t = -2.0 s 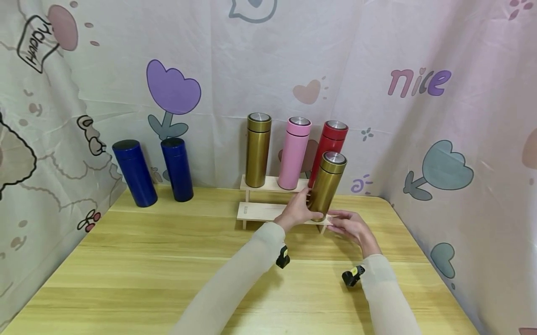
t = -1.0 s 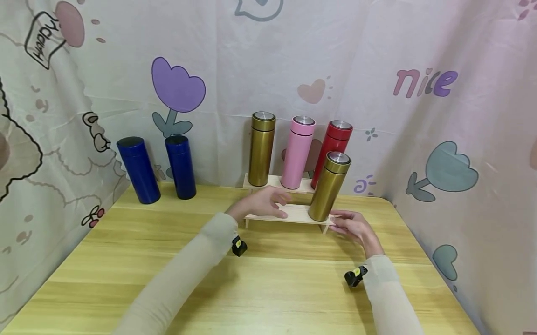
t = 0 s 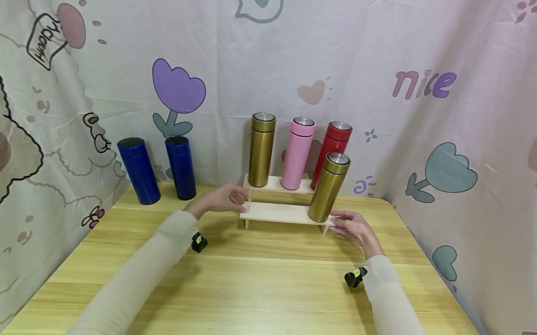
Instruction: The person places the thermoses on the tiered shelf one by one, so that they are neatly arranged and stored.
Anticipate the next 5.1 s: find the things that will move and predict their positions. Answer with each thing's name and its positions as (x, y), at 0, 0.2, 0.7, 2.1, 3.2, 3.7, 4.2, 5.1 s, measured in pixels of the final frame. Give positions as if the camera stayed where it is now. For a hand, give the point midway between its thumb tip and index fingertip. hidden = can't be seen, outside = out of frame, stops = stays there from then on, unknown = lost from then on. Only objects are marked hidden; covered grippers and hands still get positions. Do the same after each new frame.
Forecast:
left hand: (241, 206) (234, 206) (214, 204) (169, 200) (172, 189) (175, 188) (178, 191) (178, 200)

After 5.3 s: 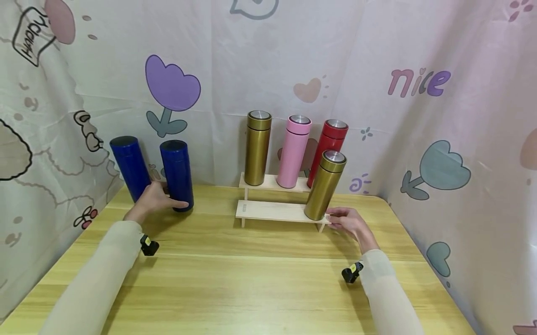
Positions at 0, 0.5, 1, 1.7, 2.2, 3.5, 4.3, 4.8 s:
blue thermos: (178, 176) (183, 178) (193, 177) (203, 175) (213, 176) (251, 180) (277, 184) (286, 183)
left hand: (174, 200) (179, 202) (188, 201) (198, 198) (208, 202) (244, 205) (270, 208) (278, 207)

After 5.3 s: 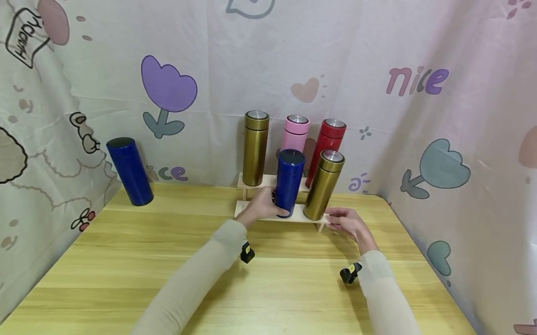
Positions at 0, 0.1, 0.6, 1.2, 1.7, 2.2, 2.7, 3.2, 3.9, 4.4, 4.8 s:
left hand: (281, 204) (281, 204) (280, 205) (280, 205) (280, 205) (280, 205) (280, 205) (271, 204) (207, 192) (165, 198) (142, 201)

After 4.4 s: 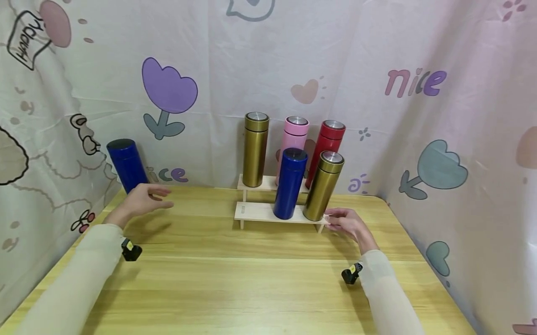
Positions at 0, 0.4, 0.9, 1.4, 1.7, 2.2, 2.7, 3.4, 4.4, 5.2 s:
blue thermos: (131, 171) (131, 171) (131, 171) (131, 172) (132, 172) (131, 172) (133, 173) (140, 173) (184, 169) (216, 174)
left hand: (165, 199) (142, 203) (120, 203) (121, 191) (124, 188) (125, 189) (126, 189) (134, 189) (180, 187) (210, 194)

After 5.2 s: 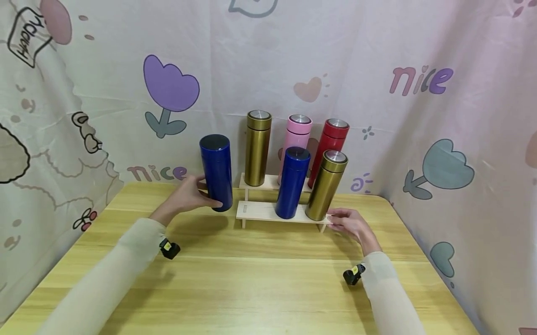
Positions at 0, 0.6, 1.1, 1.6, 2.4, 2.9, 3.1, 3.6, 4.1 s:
blue thermos: (217, 173) (237, 177) (248, 180) (251, 181) stops
left hand: (212, 193) (230, 196) (241, 197) (244, 198) stops

